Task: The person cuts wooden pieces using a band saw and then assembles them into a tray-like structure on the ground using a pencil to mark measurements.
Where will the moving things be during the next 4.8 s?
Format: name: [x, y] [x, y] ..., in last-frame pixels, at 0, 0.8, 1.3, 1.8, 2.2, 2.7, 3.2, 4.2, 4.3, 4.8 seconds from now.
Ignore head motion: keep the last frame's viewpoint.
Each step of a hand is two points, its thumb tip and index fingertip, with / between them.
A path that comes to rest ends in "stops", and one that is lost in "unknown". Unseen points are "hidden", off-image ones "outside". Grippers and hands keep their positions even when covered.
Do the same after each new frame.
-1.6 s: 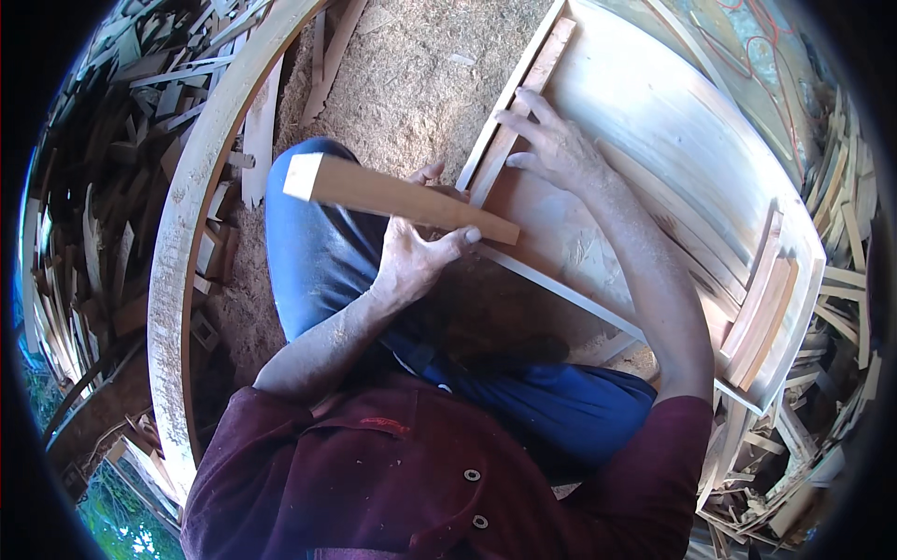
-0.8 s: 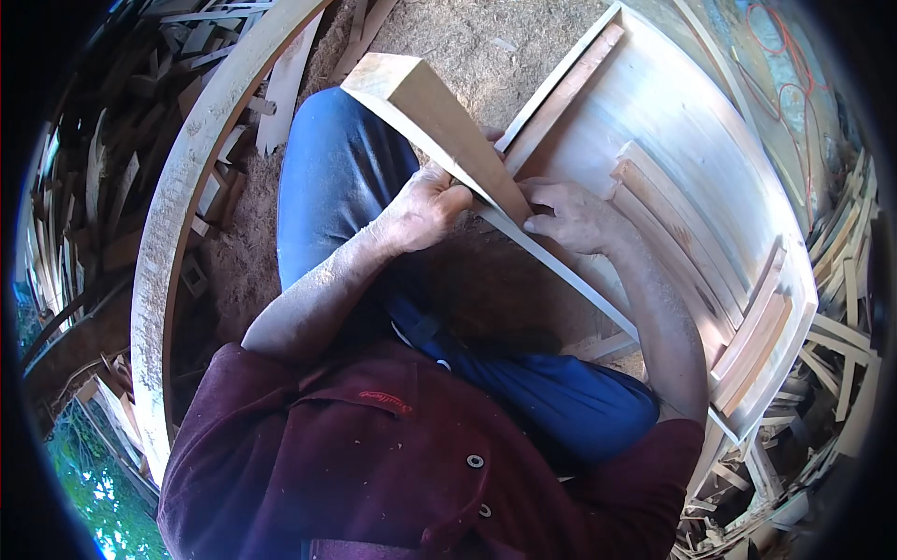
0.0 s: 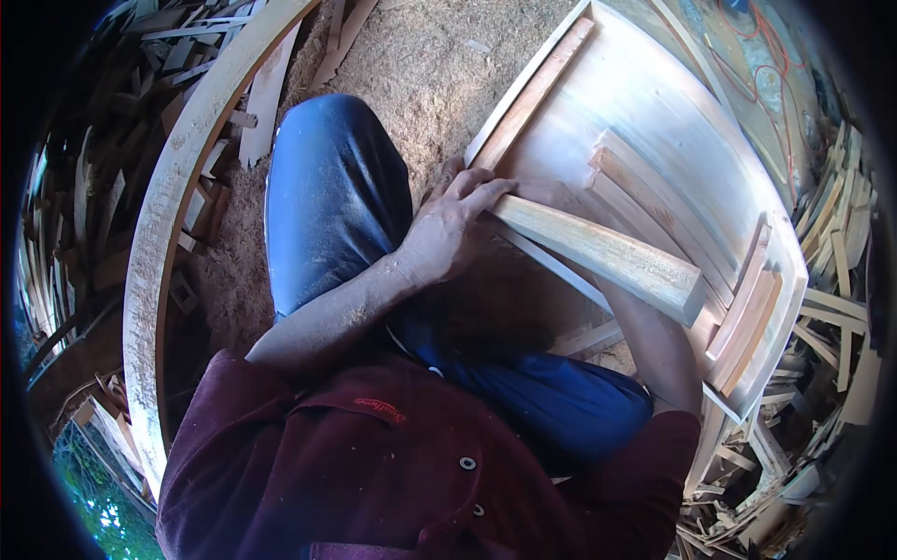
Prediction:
thick rectangular wooden post: [596, 249] [591, 263] [529, 168] [525, 166] [507, 185] [512, 178] [427, 198] [396, 191] [399, 187] [408, 126]
long curved wooden slat: [533, 92] [533, 92] [533, 92] [533, 92] [533, 92] [533, 92] [560, 92] [581, 94] [597, 105] [593, 117]
left hand: [486, 228]/[513, 187] [483, 221]/[499, 192] [463, 221]/[477, 169] [456, 209]/[489, 179] [452, 197]/[485, 175] [515, 240]/[485, 182] [505, 229]/[490, 203] [497, 218]/[478, 194] [498, 217]/[476, 190] [496, 214]/[466, 165]
right hand: [525, 223]/[504, 192] [529, 261]/[522, 198] [492, 215]/[491, 187] [504, 229]/[500, 196] [501, 228]/[493, 191] [507, 229]/[495, 194] [502, 181]/[480, 172] [546, 126]/[532, 124] [557, 139]/[548, 137] [495, 224]/[490, 189]

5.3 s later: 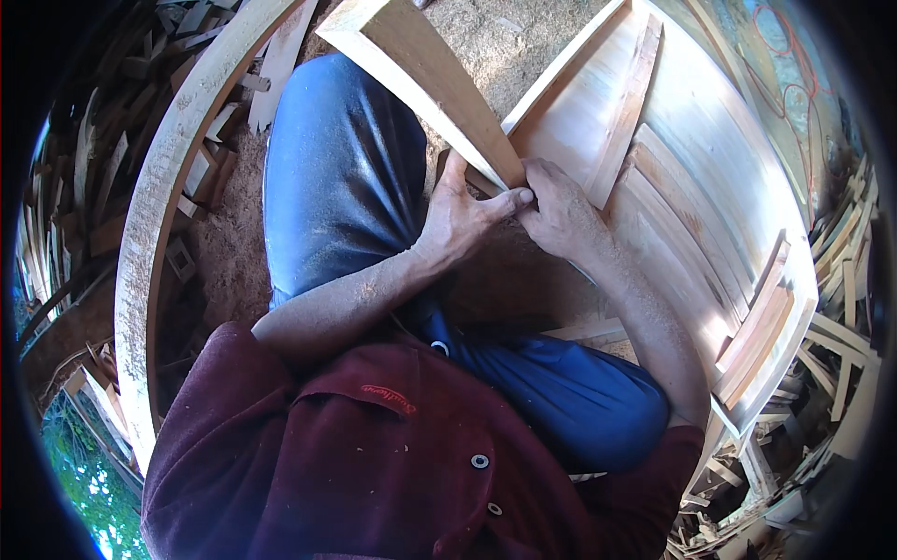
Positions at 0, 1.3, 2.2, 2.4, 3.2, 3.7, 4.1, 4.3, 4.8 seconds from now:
thick rectangular wooden post: [428, 87] [409, 88] [413, 104] [403, 98] [406, 95] [425, 97] [500, 94] [514, 88] [507, 101]
black marker pen: hidden hidden hidden hidden [683, 174] [590, 144] [539, 174] [544, 174] [547, 178]
left hand: [529, 193]/[495, 144] [519, 189]/[493, 150] [509, 186]/[473, 157] [511, 182]/[472, 151] [509, 187]/[472, 131] [517, 182]/[487, 136] [519, 175]/[488, 140] [523, 184]/[493, 141] [484, 191]/[499, 149]
right hand: [520, 199]/[519, 168] [503, 222]/[507, 155] [523, 218]/[511, 142] [624, 228]/[622, 168] [666, 207]/[663, 195] [584, 173]/[585, 168] [500, 189]/[521, 134] [505, 184]/[526, 144] [508, 191]/[529, 155]

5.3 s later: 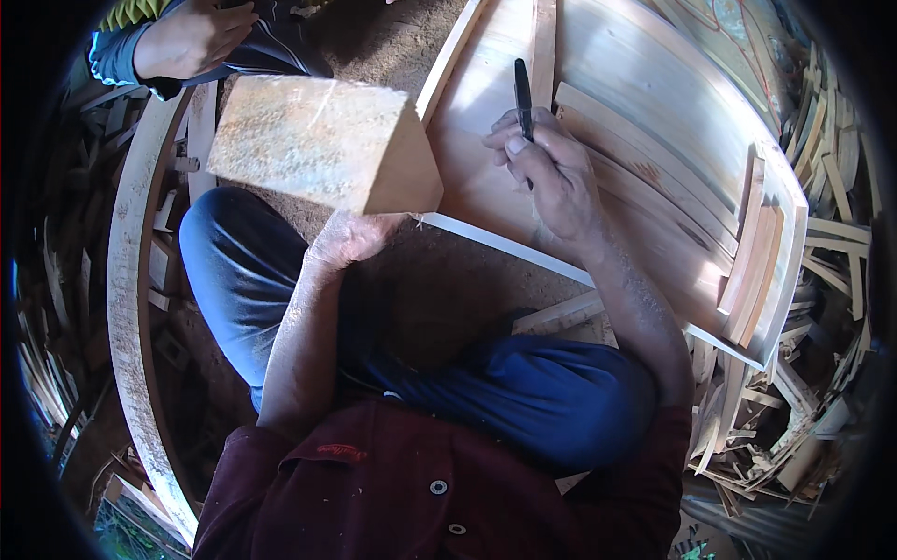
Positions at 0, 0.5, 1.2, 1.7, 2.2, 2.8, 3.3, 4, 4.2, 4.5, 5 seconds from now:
thick rectangular wooden post: [336, 147] [334, 188] [397, 191] [397, 229] [346, 201] [310, 149] [711, 148] [383, 108] [316, 153] [311, 127] [280, 131]
black marker pen: [524, 109] [481, 191] hidden hidden [476, 204] [432, 160] [626, 219] hidden hidden hidden hidden
left hand: [411, 211]/[419, 184] [415, 212]/[416, 182] [401, 220]/[398, 185] [390, 227]/[389, 197] [383, 219]/[385, 195] [390, 212]/[404, 188] [358, 181]/[383, 121] [394, 194]/[417, 156] [366, 192]/[382, 152] [381, 190]/[373, 134] [351, 158]/[317, 117]
right hand: [496, 159]/[485, 146] [464, 202]/[473, 190] [458, 219]/[470, 201] [462, 215]/[468, 196] [445, 207]/[426, 158] [433, 210]/[456, 173] [578, 208]/[592, 177] [449, 222]/[469, 184] [419, 217]/[439, 185] [410, 212]/[428, 181] [384, 208]/[403, 177]

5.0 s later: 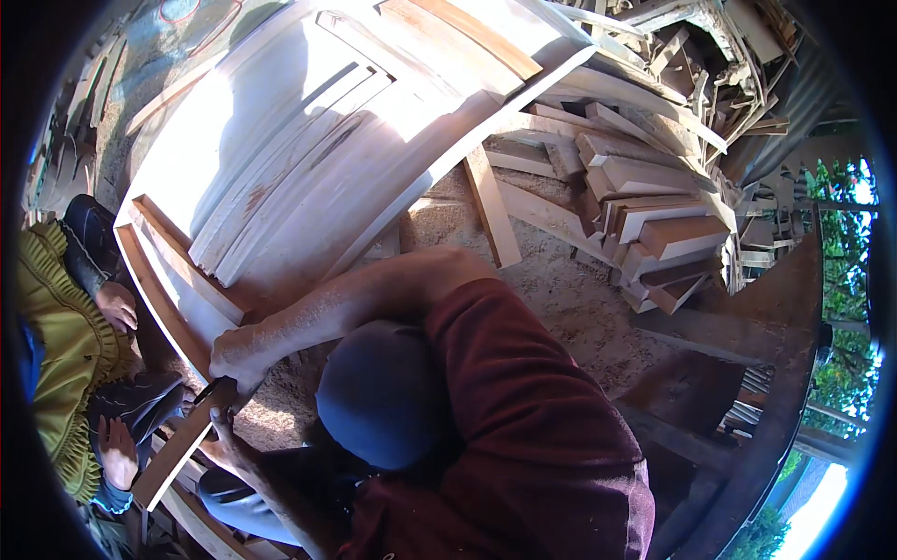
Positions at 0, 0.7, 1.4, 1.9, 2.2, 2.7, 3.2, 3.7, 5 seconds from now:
thick rectangular wooden post: [182, 442] [195, 438] [199, 449] [302, 459] [192, 321] [183, 298] [204, 225] [166, 248] [142, 312]
black marker pen: hidden [231, 353] [185, 314] [216, 304] hidden hidden hidden hidden [200, 324]
left hand: [211, 412]/[191, 411] [222, 400]/[203, 402] [230, 409]/[212, 407] [258, 375]/[242, 380] [250, 351]/[212, 361] [251, 391]/[221, 381] [409, 499]/[405, 496] [505, 478]/[499, 469] [220, 516]/[204, 514]
right hand: [249, 407]/[240, 380] [241, 355]/[247, 346] [201, 326]/[201, 318] [240, 352]/[209, 311] [253, 372]/[193, 330] [241, 316]/[203, 300] [246, 260]/[215, 245] [218, 278]/[189, 257] [195, 366]/[183, 320]

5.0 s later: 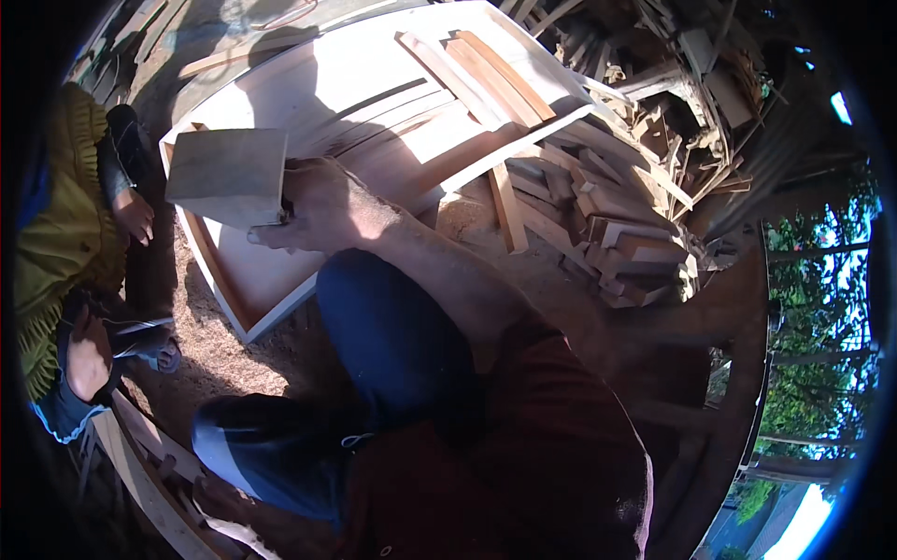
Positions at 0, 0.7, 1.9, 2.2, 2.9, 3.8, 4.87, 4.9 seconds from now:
thick rectangular wooden post: [231, 178] [277, 131] hidden hidden hidden hidden hidden hidden
black marker pen: [286, 210] [480, 139] [664, 432] [686, 498] outside outside hidden hidden
left hand: [181, 475]/[160, 471] [276, 200]/[268, 208] [348, 359]/[386, 329] [505, 558]/[493, 497] outside outside unknown
right hand: [264, 245]/[264, 205] [474, 172]/[467, 136] [488, 240]/[488, 229] [656, 541]/[688, 504] outside outside unknown

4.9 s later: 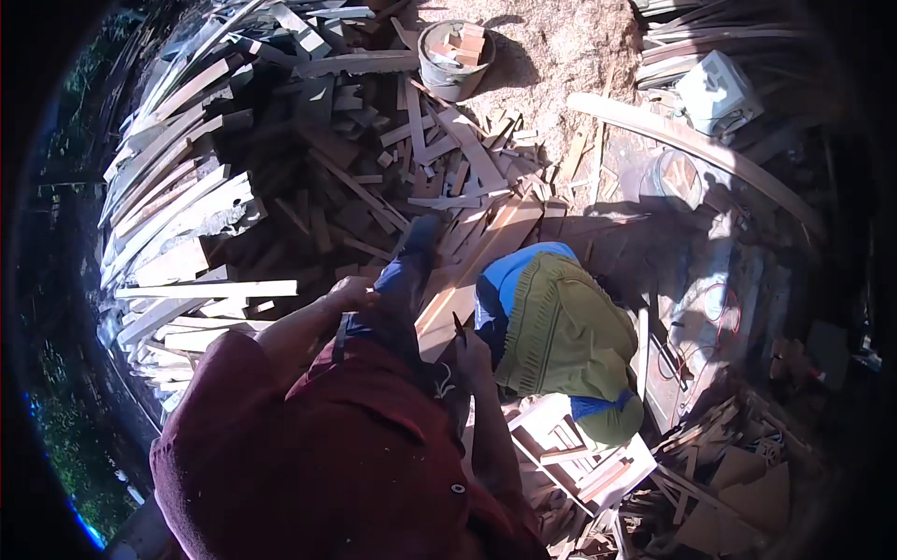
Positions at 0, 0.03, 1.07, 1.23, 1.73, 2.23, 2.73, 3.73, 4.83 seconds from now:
black marker pen: [460, 330] [457, 324] [439, 329] [453, 282] [449, 177] [455, 168] [450, 174] [434, 214] hidden
small wooden offcut block: hidden hidden [388, 167] [401, 181] hidden hidden hidden hidden hidden
left hand: [379, 300]/[374, 292] [378, 289]/[373, 283] [382, 178]/[385, 167] [396, 187]/[395, 174] [472, 273]/[471, 277] [490, 278]/[487, 283] [482, 271]/[481, 276] [481, 303]/[481, 307] [502, 321]/[502, 324]
right hand: [461, 336]/[465, 333] [458, 332]/[461, 330] [429, 329]/[428, 334] [444, 282]/[445, 285] [443, 185]/[447, 181] [442, 177]/[451, 177] [443, 181]/[449, 179] [438, 215]/[441, 210] [404, 247]/[400, 244]

